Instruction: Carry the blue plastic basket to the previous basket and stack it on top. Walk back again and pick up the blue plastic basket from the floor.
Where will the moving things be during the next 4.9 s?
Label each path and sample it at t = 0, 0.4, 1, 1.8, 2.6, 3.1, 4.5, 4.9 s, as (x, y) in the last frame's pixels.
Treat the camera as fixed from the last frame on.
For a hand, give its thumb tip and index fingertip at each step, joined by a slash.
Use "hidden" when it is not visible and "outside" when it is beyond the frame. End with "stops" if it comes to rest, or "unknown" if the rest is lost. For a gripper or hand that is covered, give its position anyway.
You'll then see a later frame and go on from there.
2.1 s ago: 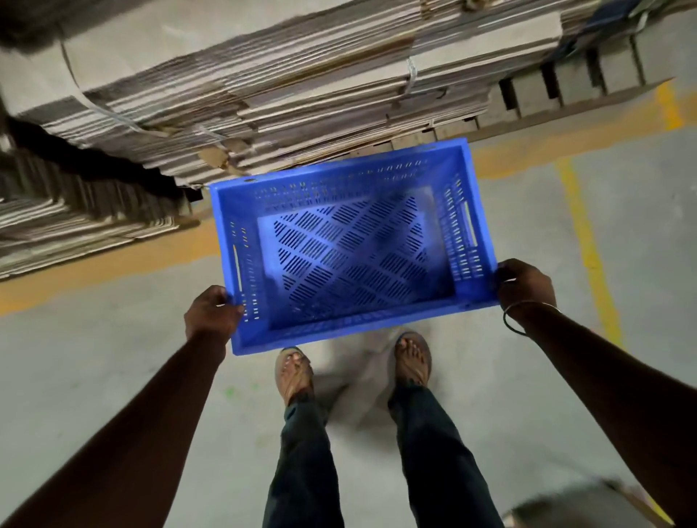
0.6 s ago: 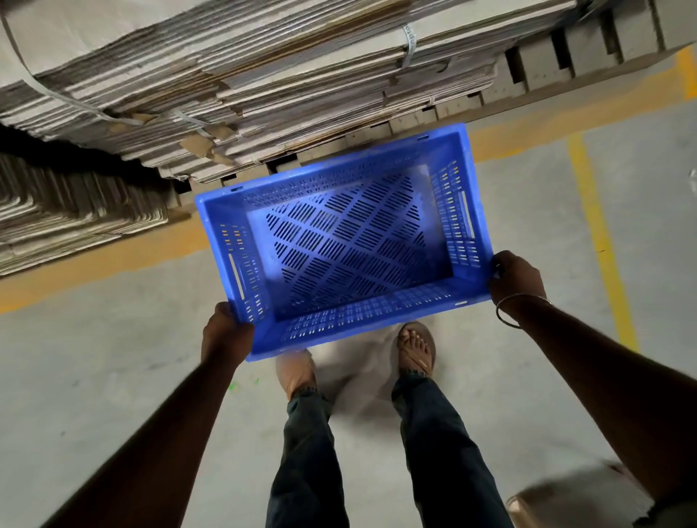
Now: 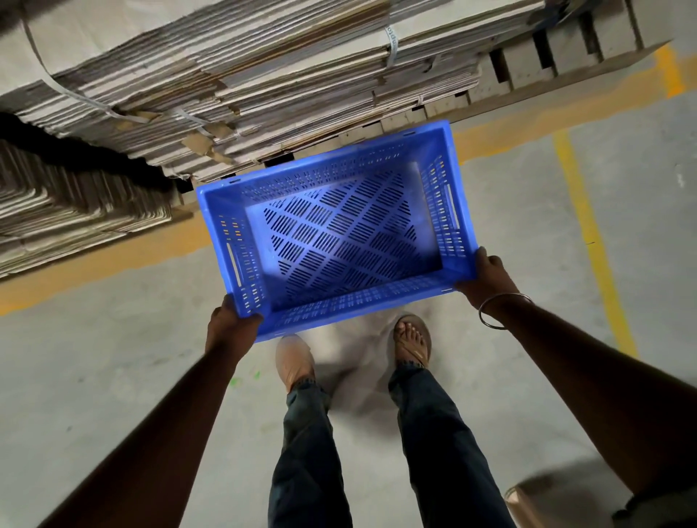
blue plastic basket with lattice bottom: (339, 232) (341, 231) (368, 236) (368, 236) hidden hidden hidden hidden
left hand: (261, 315)/(245, 303) (279, 320)/(266, 298) (230, 440)/(244, 310) unknown
right hand: (457, 285)/(477, 254) (490, 302)/(495, 277) outside unknown

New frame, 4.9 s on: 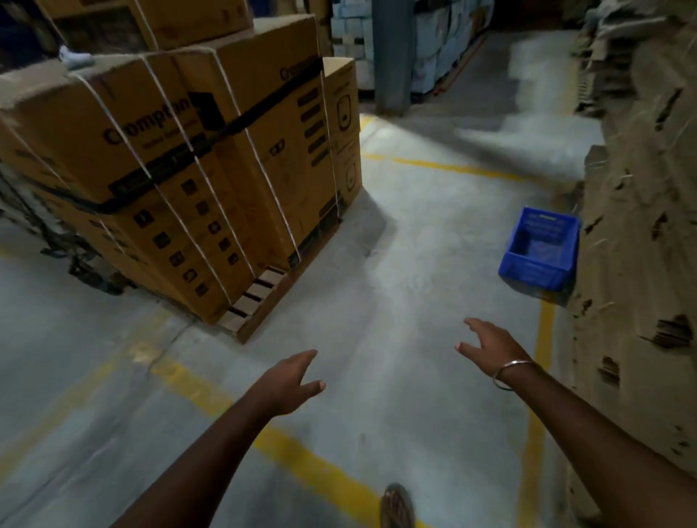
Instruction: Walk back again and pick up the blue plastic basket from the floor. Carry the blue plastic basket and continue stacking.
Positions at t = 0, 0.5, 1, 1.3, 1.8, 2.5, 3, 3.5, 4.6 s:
blue plastic basket with lattice bottom: (540, 249) (540, 249) (540, 249) (540, 249) (540, 249) (540, 249) (540, 249) (540, 249) (532, 238)
left hand: (323, 382)/(313, 348) (355, 234)/(352, 225) (390, 161)/(389, 162) (431, 138)/(428, 140) (464, 118)/(465, 120) (512, 118)/(516, 122) (541, 131)/(545, 137) (531, 152)/(533, 157) (531, 204)/(536, 203)
right hand: (457, 349)/(467, 324) (448, 230)/(460, 218) (477, 194)/(494, 190) (505, 171)/(519, 171) (529, 146)/(544, 147) (537, 158)/(552, 166) (532, 165)/(542, 178) (513, 170)/(514, 184) (506, 247)/(519, 258)

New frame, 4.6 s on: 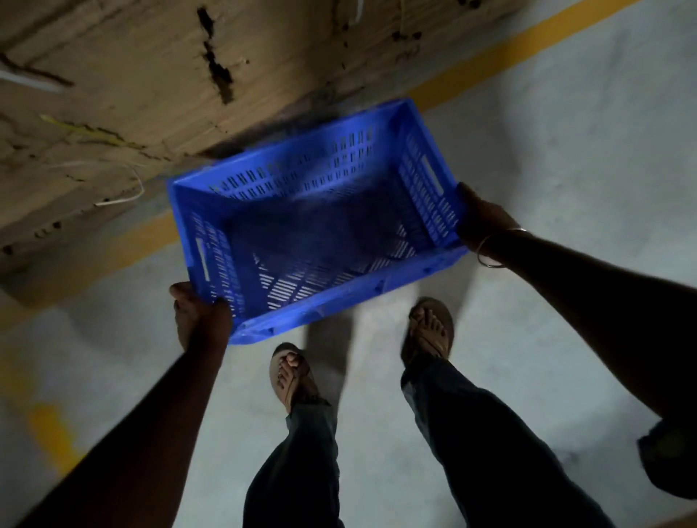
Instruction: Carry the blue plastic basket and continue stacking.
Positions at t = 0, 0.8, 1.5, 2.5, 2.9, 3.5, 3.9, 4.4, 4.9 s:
blue plastic basket with lattice bottom: (319, 223) outside hidden hidden hidden hidden hidden hidden hidden

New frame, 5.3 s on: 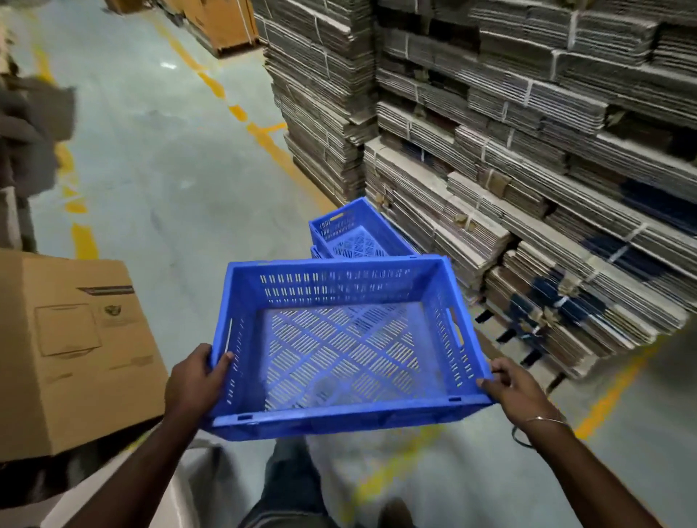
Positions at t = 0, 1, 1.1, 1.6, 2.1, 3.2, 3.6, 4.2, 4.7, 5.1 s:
blue plastic basket with lattice bottom: (346, 347) (350, 213) (353, 211) (360, 213) (361, 219) (362, 219) (359, 215) (363, 220) stops
left hand: (228, 354)/(212, 370) (290, 175)/(292, 173) (298, 170)/(299, 168) (310, 182)/(317, 176) (318, 187)/(319, 183) (313, 189)/(319, 185) (310, 187)/(319, 182) (312, 192)/(320, 188) (316, 191)/(324, 187) (311, 195)/(320, 189)
right hand: (480, 386)/(485, 379) (384, 271)/(391, 271) (378, 271)/(385, 268) (363, 264)/(369, 259) (362, 268)/(366, 267) (362, 265)/(368, 264) (360, 262)/(365, 261) (366, 267)/(371, 264) (363, 268)/(369, 267) (369, 269)/(375, 269)

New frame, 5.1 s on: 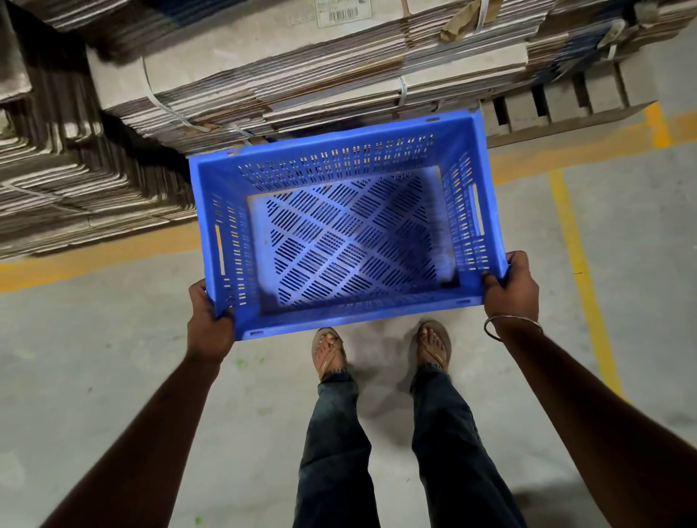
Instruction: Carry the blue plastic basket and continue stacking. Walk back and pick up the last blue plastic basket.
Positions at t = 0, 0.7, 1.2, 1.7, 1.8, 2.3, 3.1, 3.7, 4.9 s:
blue plastic basket with lattice bottom: (348, 228) (349, 228) (348, 228) (350, 230) (350, 228) (353, 248) (353, 248) (353, 248) hidden
left hand: (230, 317)/(219, 288) (227, 315)/(216, 285) (230, 311)/(214, 287) (254, 326)/(225, 284) (264, 333)/(247, 293) (353, 380)/(328, 305) outside outside outside
right hand: (489, 277)/(500, 267) (486, 283)/(498, 276) (485, 280)/(498, 275) (483, 293)/(501, 270) (489, 298)/(500, 272) (620, 340)/(609, 299) outside/(496, 447) outside outside

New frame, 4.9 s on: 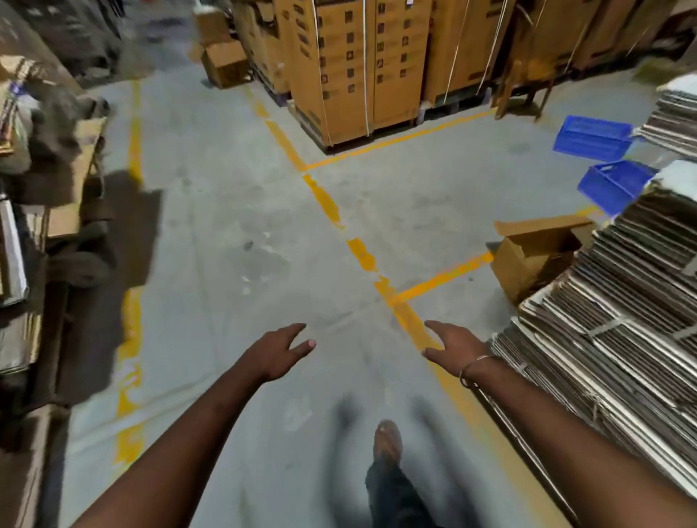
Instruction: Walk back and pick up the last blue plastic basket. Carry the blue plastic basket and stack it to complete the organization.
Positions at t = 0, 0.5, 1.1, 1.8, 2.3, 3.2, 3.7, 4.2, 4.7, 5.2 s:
blue plastic basket with solid bottom: (617, 186) (617, 186) (617, 186) (617, 186) (617, 186) (617, 186) (617, 186) (617, 186) (627, 183) (635, 144)
left hand: (312, 341)/(302, 324) (325, 212)/(319, 212) (357, 138)/(355, 143) (429, 99)/(428, 105) (462, 80)/(460, 86) (550, 84)/(547, 91) (596, 95)/(593, 100) (600, 157)/(594, 159) (597, 162)/(597, 162) (614, 115)/(612, 120)
right hand: (423, 352)/(427, 323) (401, 226)/(409, 215) (419, 158)/(431, 158) (478, 118)/(488, 121) (500, 100)/(510, 106) (579, 108)/(586, 117) (621, 121)/(625, 130) (643, 184)/(653, 192) (642, 198)/(648, 202) (637, 153)/(642, 159)

